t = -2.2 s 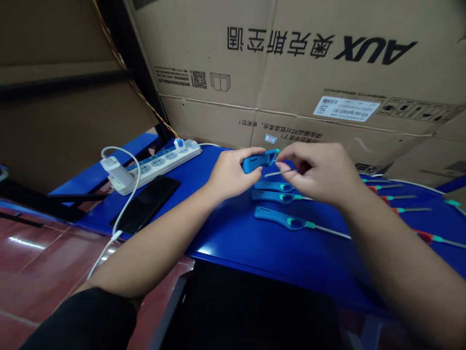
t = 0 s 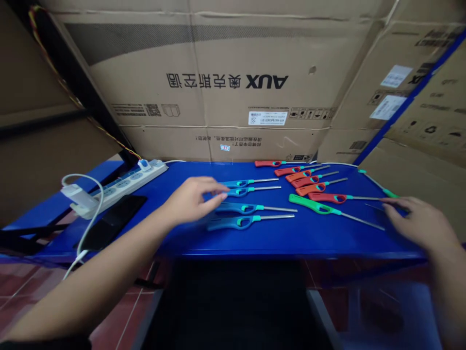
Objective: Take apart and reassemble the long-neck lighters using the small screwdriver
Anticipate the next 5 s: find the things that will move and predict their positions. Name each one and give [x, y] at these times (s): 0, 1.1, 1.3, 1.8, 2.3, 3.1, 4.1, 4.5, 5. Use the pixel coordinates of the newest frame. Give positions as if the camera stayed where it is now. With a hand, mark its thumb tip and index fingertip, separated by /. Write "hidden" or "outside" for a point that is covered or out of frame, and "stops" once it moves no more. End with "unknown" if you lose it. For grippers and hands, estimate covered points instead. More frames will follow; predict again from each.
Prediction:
blue long-neck lighter: [240, 184] [241, 189] [243, 190] [240, 186] [227, 204] [241, 185] stops
blue long-neck lighter: [239, 193] [239, 193] [239, 193] [239, 193] [240, 196] [243, 201] [241, 192] [235, 237] [235, 191]
left hand: [227, 198]/[230, 193] [231, 199]/[235, 192] [229, 196]/[234, 189] [235, 194]/[237, 179] [203, 205]/[212, 203] [240, 206]/[242, 197] [239, 203]/[244, 185] [215, 243]/[230, 234] [231, 204]/[239, 190]
right hand: [366, 204]/[364, 205] [252, 195]/[248, 195] [253, 192]/[246, 188] [246, 187]/[245, 184] [249, 211]/[258, 210] [250, 202]/[249, 200] [252, 192]/[253, 192] [245, 234]/[254, 232] [259, 181]/[253, 173]

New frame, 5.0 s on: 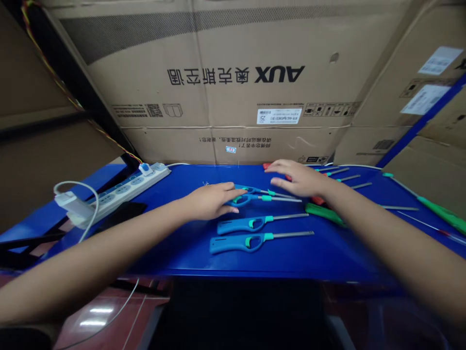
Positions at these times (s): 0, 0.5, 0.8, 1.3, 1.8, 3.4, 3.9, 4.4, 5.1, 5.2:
blue long-neck lighter: [256, 224] [256, 224] [256, 224] [256, 224] [252, 209] outside outside [249, 227] [242, 232] [242, 232]
blue long-neck lighter: [253, 242] [253, 242] [253, 242] [253, 242] [253, 242] [253, 242] [253, 242] [253, 242] outside outside
red long-neck lighter: [331, 179] [341, 178] [346, 178] stops
red long-neck lighter: [308, 176] [309, 177] [310, 178] [322, 176] stops
red long-neck lighter: [293, 168] [299, 168] [309, 169] [317, 170] stops
left hand: [238, 213]/[247, 196] [240, 216]/[247, 199] [240, 210]/[244, 200] [246, 217]/[247, 208] [248, 218]/[251, 208] outside outside/[243, 317] [241, 229]/[247, 216] outside outside/[221, 334]
right hand: [270, 187]/[263, 177] [287, 177]/[283, 167] [302, 172]/[298, 165] [268, 212]/[266, 211] [257, 212]/[262, 209] outside outside/[265, 310] [270, 249]/[264, 231] outside outside

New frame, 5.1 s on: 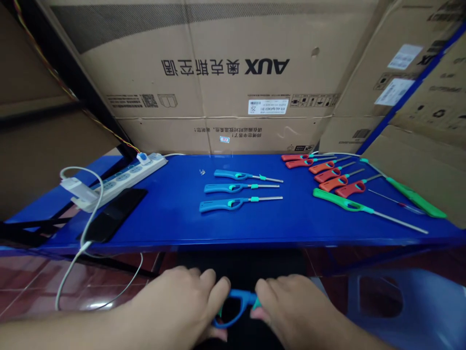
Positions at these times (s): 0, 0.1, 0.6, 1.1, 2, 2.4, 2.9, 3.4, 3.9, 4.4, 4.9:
blue long-neck lighter: [234, 303] [229, 299] [247, 213] [240, 209] stops
left hand: [209, 342]/[215, 304] [212, 322]/[218, 285] [242, 220]/[239, 202] [216, 201]/[215, 198] [211, 204]/[219, 203] [215, 205]/[215, 203] [212, 203]/[220, 197] [215, 207]/[220, 196] [216, 206]/[218, 196] [219, 212]/[220, 201] [220, 205]/[220, 195]
right hand: [251, 320]/[266, 314] [255, 303]/[268, 299] [259, 215]/[258, 208] [239, 204]/[242, 207] [248, 200]/[249, 202] [247, 202]/[249, 205] [245, 204]/[247, 204] [245, 206]/[244, 195] [245, 205]/[246, 194] [238, 210]/[239, 199] [240, 200]/[240, 193]

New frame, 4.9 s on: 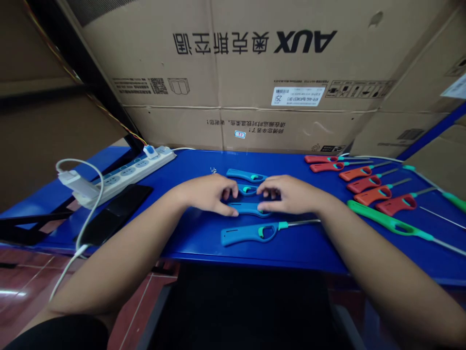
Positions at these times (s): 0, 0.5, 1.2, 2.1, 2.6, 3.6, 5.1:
blue long-neck lighter: [267, 231] [267, 231] [267, 231] [260, 227] [262, 219] stops
left hand: [234, 211]/[234, 198] [228, 195]/[237, 188] [233, 206]/[237, 206] [235, 245]/[244, 226] [236, 205]/[237, 198] [230, 176]/[235, 166] [236, 183]/[240, 179]
right hand: [260, 207]/[258, 197] [261, 198]/[256, 194] [271, 208]/[264, 208] [276, 232]/[278, 232] [284, 194]/[285, 191] [290, 188]/[293, 183] [263, 184]/[264, 183]

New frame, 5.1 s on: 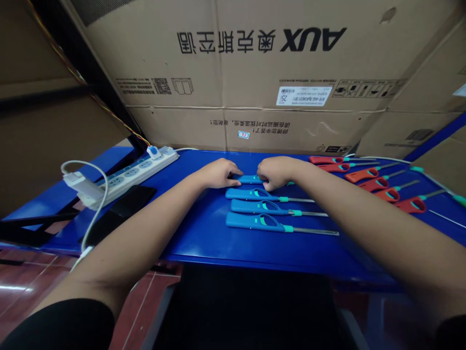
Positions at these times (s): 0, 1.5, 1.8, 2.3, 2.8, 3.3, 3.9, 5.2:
blue long-neck lighter: [255, 180] [245, 180] [245, 179] [244, 181] [251, 180] [262, 182] stops
blue lighter casing half: hidden hidden hidden hidden [243, 176] [258, 175] [260, 165] [279, 166]
left hand: [240, 185]/[244, 180] [237, 186]/[249, 156] [239, 187]/[249, 156] [240, 189]/[250, 159] [237, 187]/[248, 157] [242, 182]/[246, 170] [242, 156]/[241, 159] [229, 196]/[235, 194]
right hand: [267, 186]/[268, 184] [247, 184]/[243, 177] [246, 185]/[245, 177] [249, 187]/[247, 180] [247, 183]/[244, 172] [273, 182]/[268, 173] [277, 167]/[274, 161] [278, 200]/[277, 202]

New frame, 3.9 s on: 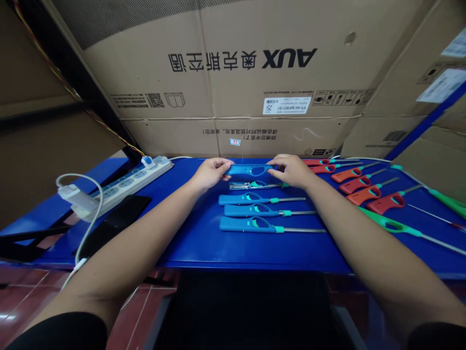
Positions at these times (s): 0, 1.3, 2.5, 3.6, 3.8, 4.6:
blue lighter casing half: [249, 170] [265, 170] stops
left hand: [233, 162]/[233, 165] [222, 201]/[228, 199] [239, 201]/[242, 196] [235, 202]/[240, 192] stops
right hand: [267, 171]/[264, 166] [269, 202]/[269, 204] [257, 202]/[256, 197] [263, 205]/[259, 192] [263, 203]/[259, 192] [262, 190]/[258, 182]

